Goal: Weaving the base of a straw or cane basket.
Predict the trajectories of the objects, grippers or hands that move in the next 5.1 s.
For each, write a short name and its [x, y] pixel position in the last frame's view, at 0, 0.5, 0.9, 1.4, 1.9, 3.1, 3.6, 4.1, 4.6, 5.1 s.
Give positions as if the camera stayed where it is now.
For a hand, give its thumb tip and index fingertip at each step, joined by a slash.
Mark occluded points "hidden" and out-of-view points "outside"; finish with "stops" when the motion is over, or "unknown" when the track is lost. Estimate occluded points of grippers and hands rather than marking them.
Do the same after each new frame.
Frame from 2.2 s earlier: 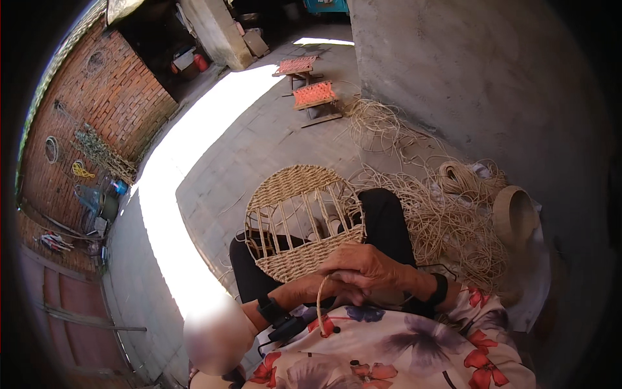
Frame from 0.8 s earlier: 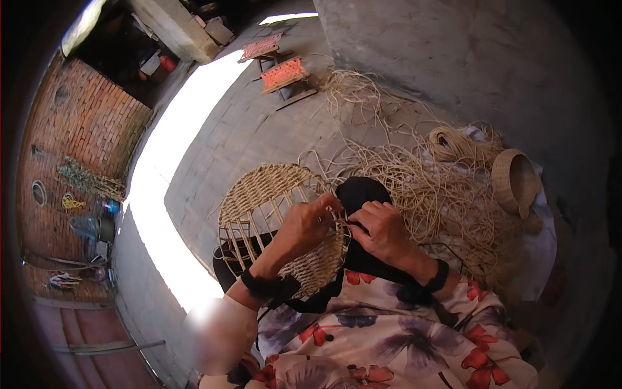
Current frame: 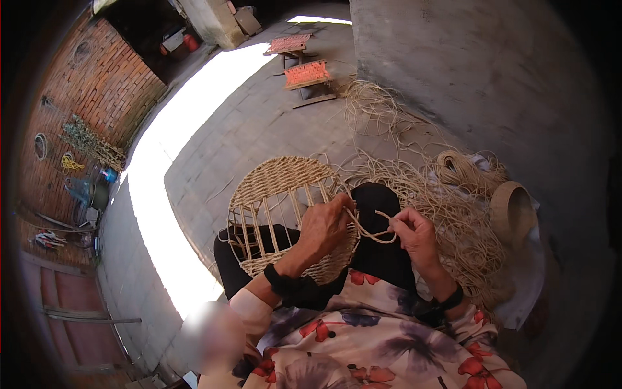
round woven straw basket base: [292, 220] [294, 221] [295, 219] [300, 217] [299, 223] [298, 222] [298, 222] [306, 223] [287, 228] [279, 239]
straw weaving cord: [371, 236] [362, 245] [357, 223] [359, 228] [315, 227] [309, 224] [307, 225] [268, 248] [254, 248] [207, 246]
left hand: [346, 210]/[349, 207] [353, 219]/[353, 213] [347, 222]/[352, 211] [340, 228]/[342, 212] [242, 228]/[242, 213] [251, 235]/[251, 226] [227, 229]/[228, 222] [242, 252]/[236, 244] [200, 261]/[196, 254] [194, 261]/[189, 253]
right hand: [392, 218]/[393, 226] [373, 248]/[377, 246] [367, 229]/[371, 225] [385, 221]/[388, 212] [391, 220]/[392, 209] [364, 231]/[372, 231] [372, 227]/[381, 225] [289, 268]/[278, 240] [319, 205]/[308, 194] [328, 200]/[323, 183]

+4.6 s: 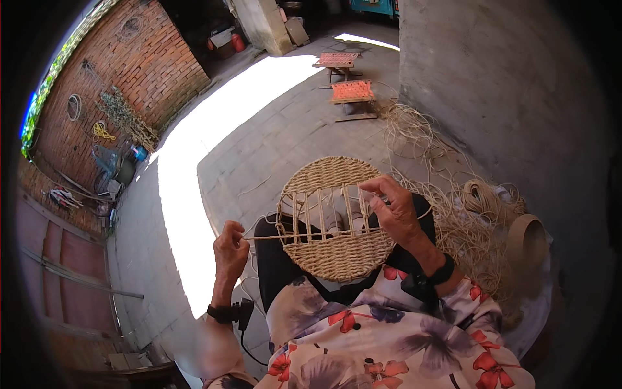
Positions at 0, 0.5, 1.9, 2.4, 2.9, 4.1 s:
straw weaving cord: [296, 235] [268, 216] [377, 203] [360, 217] [346, 223] [321, 227]
left hand: [240, 240]/[238, 231] [241, 234]/[239, 225] [357, 226]/[376, 195] [346, 217]/[355, 193] [332, 224]/[341, 200] [310, 230]/[321, 207]
right hand: [373, 198]/[366, 188] [390, 188]/[388, 173] [386, 217]/[387, 215] [374, 222]/[374, 216] [359, 225]/[359, 222] [329, 231]/[330, 228]

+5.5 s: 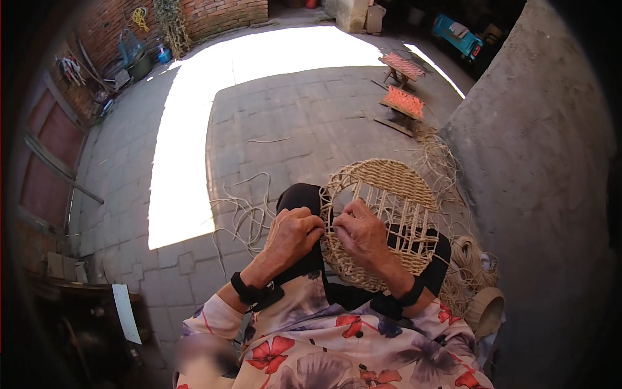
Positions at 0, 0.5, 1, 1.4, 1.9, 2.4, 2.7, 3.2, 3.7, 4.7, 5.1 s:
straw weaving cord: [328, 227] [313, 214] [332, 214] [333, 206] [317, 223] [324, 219] [321, 213] [317, 216] [309, 221] [343, 212] [340, 217]
left hand: [319, 231]/[320, 226] [277, 207]/[273, 211] [341, 237]/[339, 231] [320, 232]/[321, 226] [320, 239]/[326, 229] [319, 234]/[322, 235] [320, 233]/[322, 237] [319, 233]/[318, 234] [266, 217]/[266, 222] [334, 226]/[337, 224] [332, 224]/[343, 211]
right hand: [338, 228]/[340, 226] [358, 222]/[358, 213] [342, 222]/[340, 224] [349, 211]/[350, 219] [331, 226]/[334, 223] [358, 229]/[359, 224] [336, 231]/[338, 223] [344, 230]/[346, 227] [360, 228]/[361, 221] [356, 225]/[353, 218] [346, 230]/[347, 224]

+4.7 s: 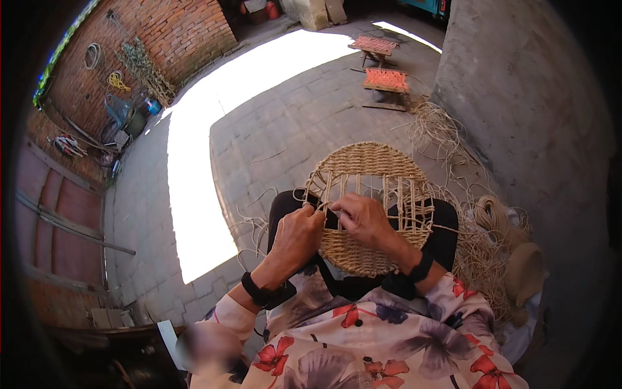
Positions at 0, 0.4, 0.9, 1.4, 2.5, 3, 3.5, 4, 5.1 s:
straw weaving cord: [325, 206] [325, 212] [348, 215] [356, 221] [354, 226] [339, 227] [347, 220] [349, 222] [347, 215]
left hand: [319, 223]/[320, 220] [317, 221]/[325, 206] [338, 218]/[341, 212] [349, 229]/[346, 222] [349, 230]/[348, 226] [329, 210]/[331, 217] [339, 220]/[338, 224] stops
right hand: [341, 216]/[336, 209] [335, 223]/[336, 217] [356, 215]/[361, 215] [362, 215]/[363, 228] [354, 230]/[357, 225] [348, 226]/[354, 226] [350, 226]/[352, 222] [354, 228]/[353, 223] [354, 215]/[360, 216]

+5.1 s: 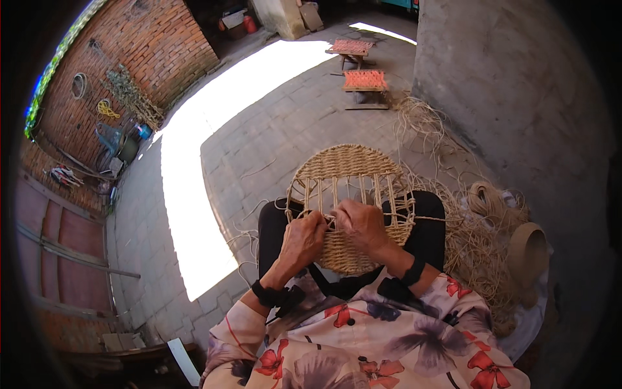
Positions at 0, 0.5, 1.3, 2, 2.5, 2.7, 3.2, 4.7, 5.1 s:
straw weaving cord: [329, 218] [328, 225] [331, 221] [327, 223] [326, 228] [325, 228] [324, 230] [332, 215] [335, 215]
left hand: [324, 224]/[320, 226] [325, 224]/[321, 227] [326, 224]/[321, 225] [320, 231]/[314, 230] [319, 234]/[317, 230] [317, 232]/[315, 229] [313, 233]/[310, 233] [314, 229]/[312, 226] [321, 231]/[317, 228]
right hand: [336, 217]/[342, 217] [333, 235]/[333, 227] [336, 231]/[340, 228] [334, 233]/[337, 228] [335, 232]/[337, 228] [334, 232]/[336, 228] [333, 234]/[334, 231] [350, 217]/[348, 213] [348, 226]/[350, 223]

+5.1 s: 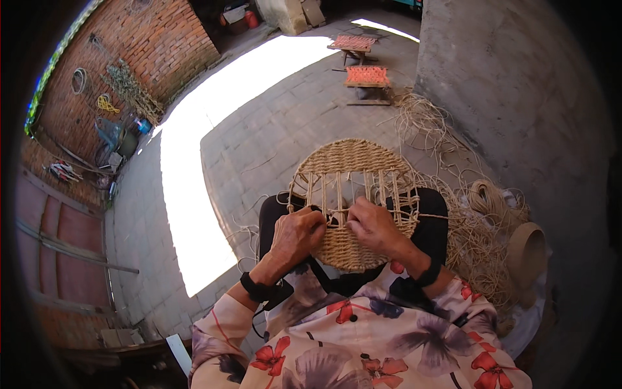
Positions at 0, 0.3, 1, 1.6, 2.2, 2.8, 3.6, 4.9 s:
straw weaving cord: [337, 211] [343, 211] [343, 209] [324, 223] [343, 209] [350, 210] stops
left hand: [323, 226]/[320, 224] [331, 222]/[327, 223] [332, 216]/[331, 217] [299, 228]/[298, 227] [324, 218]/[325, 213] [344, 221]/[344, 221] stops

